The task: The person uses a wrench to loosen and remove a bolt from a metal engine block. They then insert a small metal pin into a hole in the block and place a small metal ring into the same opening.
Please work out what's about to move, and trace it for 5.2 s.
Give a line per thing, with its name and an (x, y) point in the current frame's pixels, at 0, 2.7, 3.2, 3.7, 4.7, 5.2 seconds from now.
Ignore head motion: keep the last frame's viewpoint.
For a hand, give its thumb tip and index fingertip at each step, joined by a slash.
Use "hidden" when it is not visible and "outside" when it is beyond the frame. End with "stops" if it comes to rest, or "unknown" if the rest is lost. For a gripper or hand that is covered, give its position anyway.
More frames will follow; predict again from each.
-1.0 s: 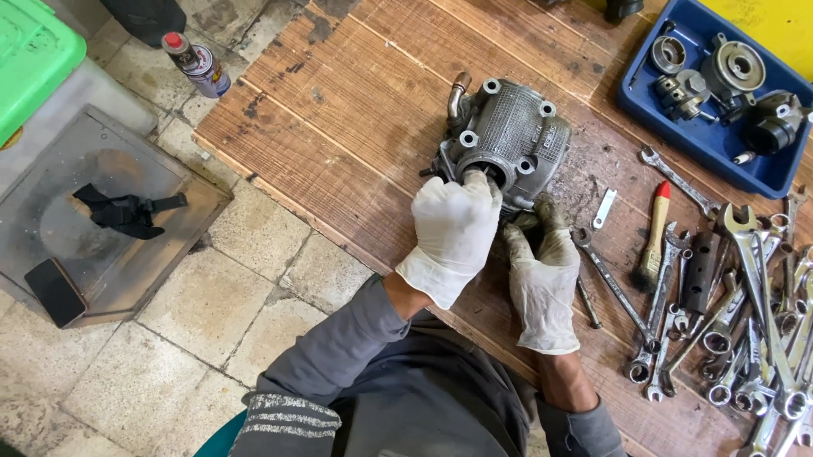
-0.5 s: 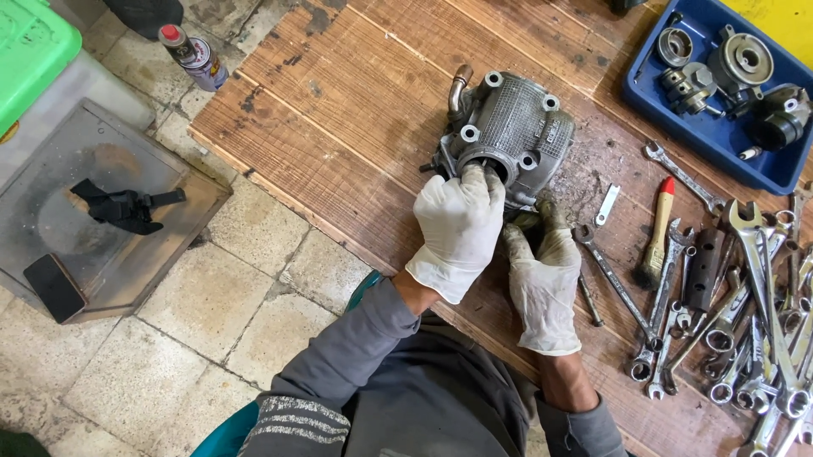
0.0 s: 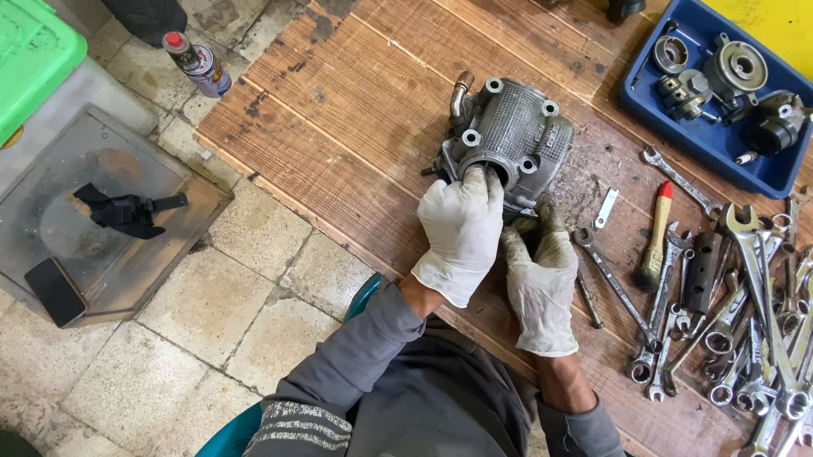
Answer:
short steel pin: hidden hidden hidden hidden (758, 208) (737, 261)
left hand: (486, 170)/(474, 182) (464, 224)/(460, 230) (487, 151)/(488, 149) (485, 138)/(483, 155) (485, 146)/(470, 168) (492, 144)/(480, 166)

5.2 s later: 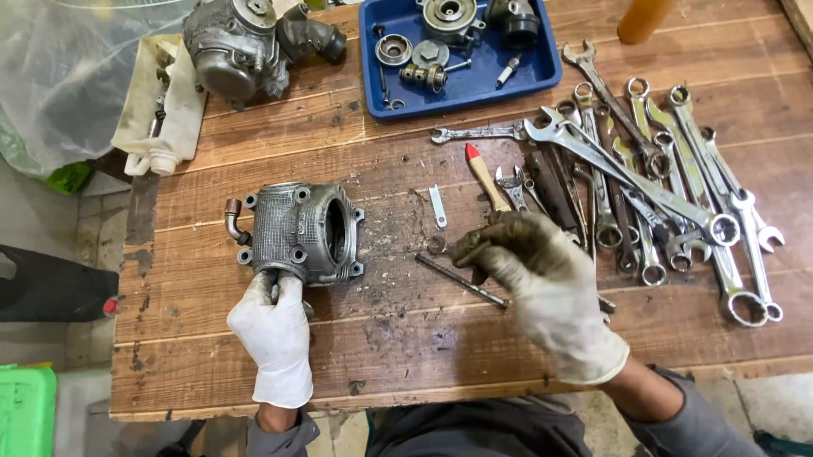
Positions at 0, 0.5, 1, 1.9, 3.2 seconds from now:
short steel pin: (475, 251) (458, 286) (407, 265) (330, 235) hidden
left hand: (286, 274)/(290, 297) (285, 275)/(292, 290) (278, 272)/(275, 299) (278, 271)/(265, 265) (274, 274)/(279, 283)
right hand: (488, 261)/(486, 235) (453, 310)/(507, 258) (395, 239)/(394, 229) (339, 237)/(327, 232) (328, 249)/(316, 241)

